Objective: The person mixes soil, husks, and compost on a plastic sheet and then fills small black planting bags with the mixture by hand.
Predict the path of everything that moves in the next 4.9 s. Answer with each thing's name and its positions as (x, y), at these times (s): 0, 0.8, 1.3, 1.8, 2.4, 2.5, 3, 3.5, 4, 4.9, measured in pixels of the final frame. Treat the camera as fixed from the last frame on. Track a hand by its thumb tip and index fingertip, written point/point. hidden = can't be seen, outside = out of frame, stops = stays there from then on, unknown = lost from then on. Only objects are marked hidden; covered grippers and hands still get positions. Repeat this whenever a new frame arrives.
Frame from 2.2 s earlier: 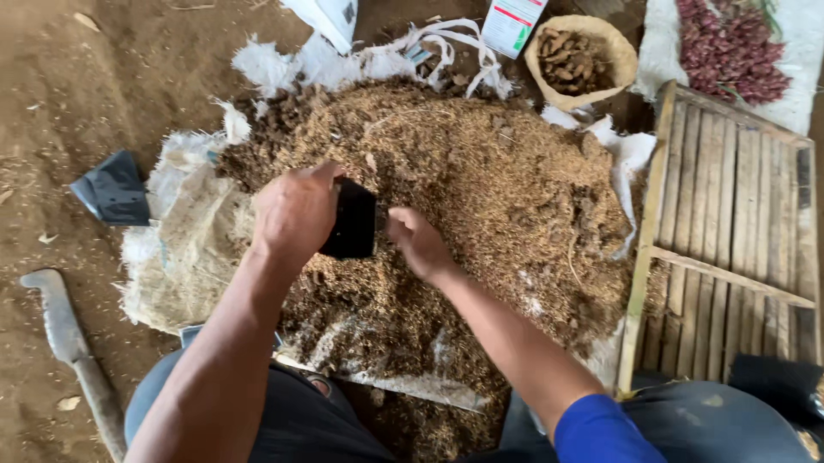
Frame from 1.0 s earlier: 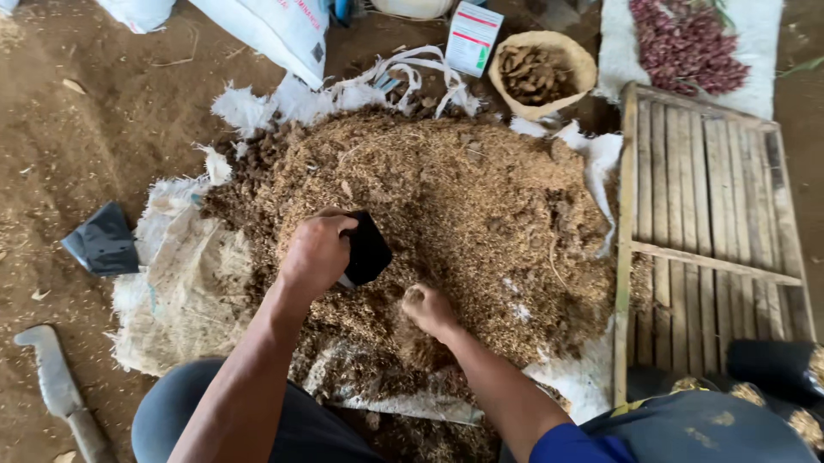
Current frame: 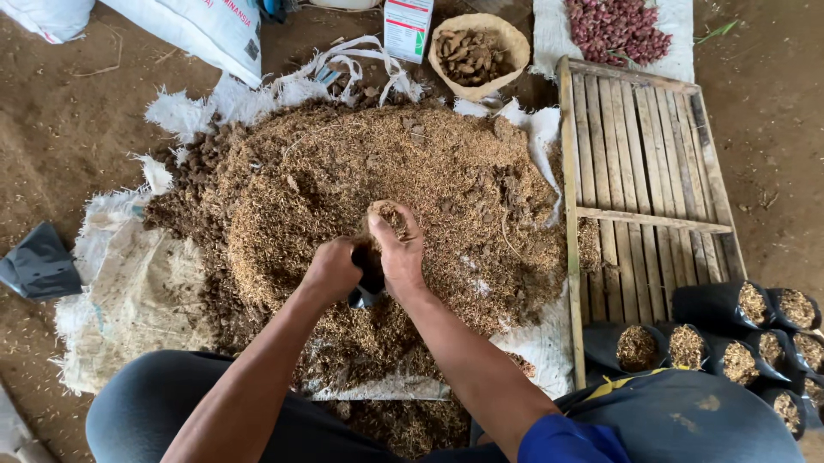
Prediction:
small black planting bag: (367, 273) (361, 264) (359, 264) (350, 280) (349, 280) (349, 281) (347, 277) (332, 256) (340, 260) (347, 281)
left hand: (356, 280)/(365, 270) (346, 272)/(359, 260) (337, 274)/(352, 254) (330, 285)/(343, 265) (331, 287)/(341, 270) (329, 284)/(337, 269) (323, 282)/(333, 255) (310, 273)/(322, 240) (315, 272)/(329, 242) (325, 287)/(343, 264)
right hand: (363, 219)/(374, 204) (385, 222)/(388, 199) (365, 353)/(366, 317) (390, 276)/(391, 275) (352, 231)/(349, 226) (349, 236)/(344, 232) (399, 258)/(411, 239) (331, 342)/(330, 311) (405, 328)/(402, 312) (357, 229)/(360, 221)

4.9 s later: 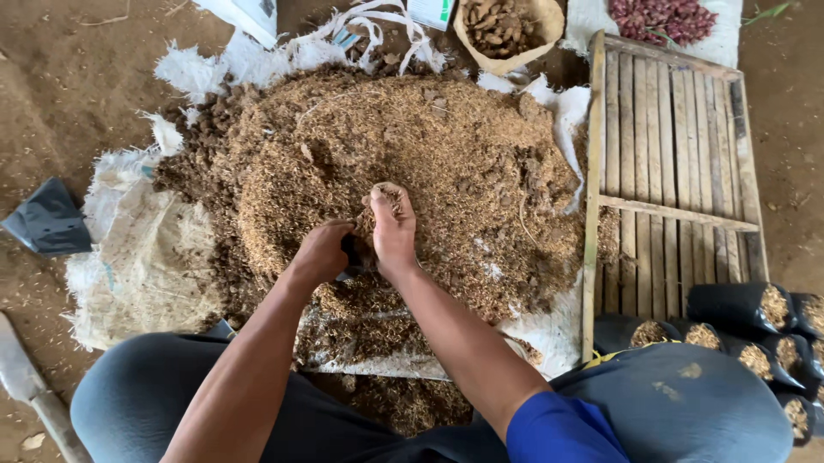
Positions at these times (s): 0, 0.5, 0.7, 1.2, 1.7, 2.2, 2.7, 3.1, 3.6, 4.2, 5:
small black planting bag: (358, 252) (353, 248) (354, 246) (349, 249) (353, 249) (352, 248) (355, 249) (354, 249) (354, 248) (358, 249) (384, 246)
thin white string: hidden hidden hidden (399, 232) (402, 194) (399, 215) (401, 162) (460, 122) (626, 101) (620, 211) (620, 211)
left hand: (336, 256)/(355, 234) (329, 252)/(344, 234) (330, 252)/(348, 229) (324, 255)/(342, 226) (331, 256)/(347, 229) (332, 256)/(345, 229) (334, 251)/(348, 225) (338, 248)/(347, 238) (330, 248)/(343, 241) (334, 250)/(350, 223) (357, 254)/(373, 226)
right hand: (374, 199)/(377, 192) (357, 208)/(326, 216) (348, 202)/(335, 210) (398, 259)/(396, 244) (429, 204)/(421, 188) (417, 226)/(407, 225) (440, 163)/(431, 152) (550, 93)/(555, 89) (738, 135)/(753, 106) (460, 340)/(458, 334) (446, 233)/(451, 205)

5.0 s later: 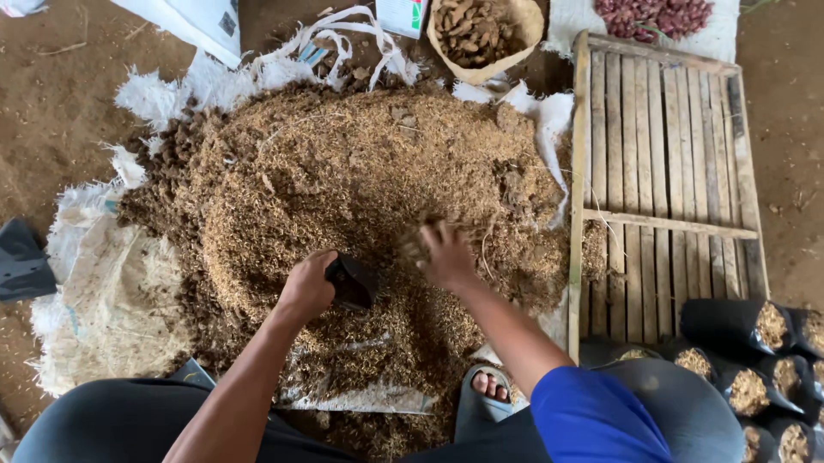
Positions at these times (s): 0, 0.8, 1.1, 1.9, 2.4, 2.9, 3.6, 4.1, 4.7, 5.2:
small black planting bag: (350, 282) (342, 289) (348, 290) (352, 291) (349, 287) (346, 284) (346, 286) (340, 284) (295, 283) (299, 282)
left hand: (320, 292)/(338, 260) (313, 302)/(329, 267) (319, 303)/(334, 268) (330, 303)/(337, 277) (321, 304)/(337, 272) (320, 298)/(336, 268) (322, 290)/(339, 269) (315, 294)/(326, 265) (265, 298)/(274, 258) (267, 297)/(285, 262)
right hand: (419, 261)/(424, 230) (431, 251)/(407, 244) (394, 281)/(390, 275) (420, 274)/(413, 271) (383, 340)/(385, 305) (390, 288)/(389, 281) (320, 271)/(319, 266) (385, 290)/(386, 266) (328, 273)/(322, 229) (344, 331)/(348, 298)

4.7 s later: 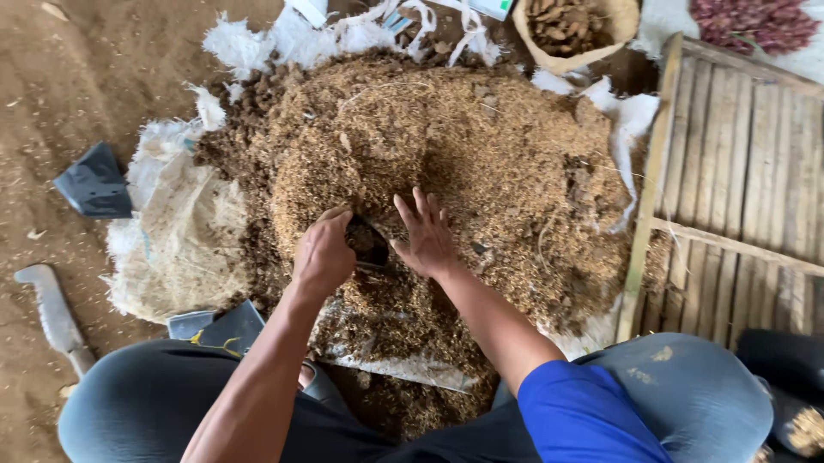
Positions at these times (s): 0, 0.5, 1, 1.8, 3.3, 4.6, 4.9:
small black planting bag: (367, 242) (373, 241) (396, 251) (385, 255) (391, 248) (407, 250) (406, 248)
left hand: (339, 251)/(350, 214) (344, 250)/(362, 219) (373, 261)/(385, 233) (362, 261)/(378, 239) (361, 258)/(378, 232) (385, 271)/(388, 227) (389, 266)/(393, 240)
right hand: (395, 239)/(397, 194) (398, 298)/(403, 268) (431, 319)/(428, 301) (375, 224)/(373, 218) (338, 313)/(349, 306) (415, 208)/(410, 200) (414, 221)/(398, 221)

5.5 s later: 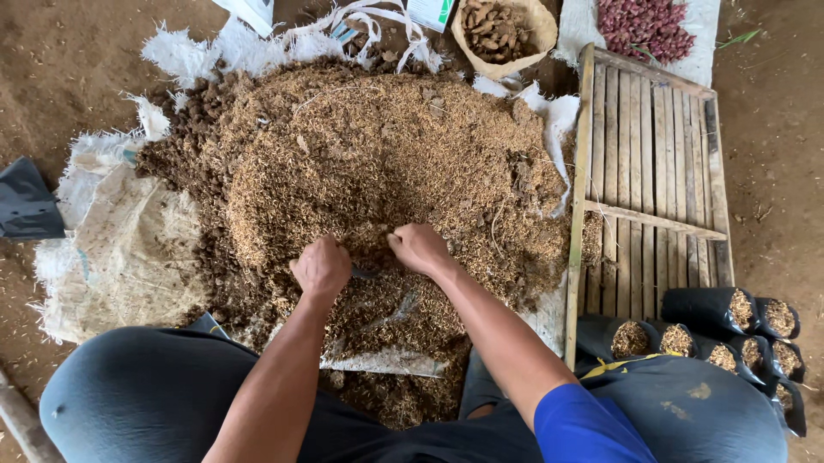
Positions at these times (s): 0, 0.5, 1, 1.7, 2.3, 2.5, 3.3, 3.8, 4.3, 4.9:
left hand: (341, 253)/(338, 255) (340, 262)/(341, 267) (335, 255)/(337, 262) (336, 262)/(336, 265) (346, 262)/(336, 271) (351, 270)/(339, 277) (341, 266)/(333, 269) (338, 261)/(334, 265) stops
right hand: (393, 243)/(399, 257) (393, 249)/(402, 260) (396, 241)/(409, 256) (387, 247)/(403, 260) (392, 256)/(401, 266) (390, 255)/(400, 262) (391, 258)/(394, 261) (392, 246)/(399, 257) (425, 311)/(431, 282) (415, 264)/(414, 267)

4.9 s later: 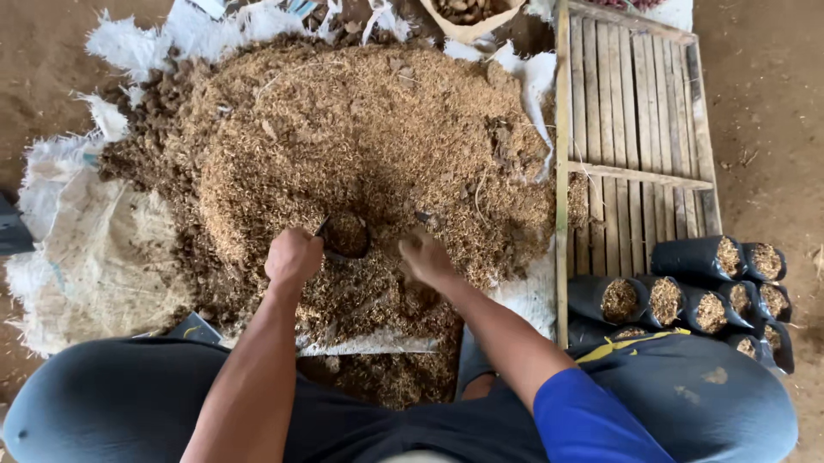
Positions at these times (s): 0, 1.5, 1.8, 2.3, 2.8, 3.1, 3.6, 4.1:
small black planting bag: (344, 235) (346, 235) (347, 235) (345, 244) (352, 247) stops
left hand: (317, 249)/(320, 252) (318, 247)/(322, 248) (317, 242)/(322, 245) (313, 245)/(310, 248) (346, 240)/(332, 235) (345, 243)/(331, 237) (349, 251)/(331, 235) (329, 240)/(323, 244)
right hand: (399, 245)/(399, 247) (368, 239)/(380, 241) (373, 230)/(380, 243) (362, 213)/(370, 209) (350, 239)/(365, 228) (350, 243)/(365, 229) (358, 257)/(368, 230) (377, 237)/(385, 244)

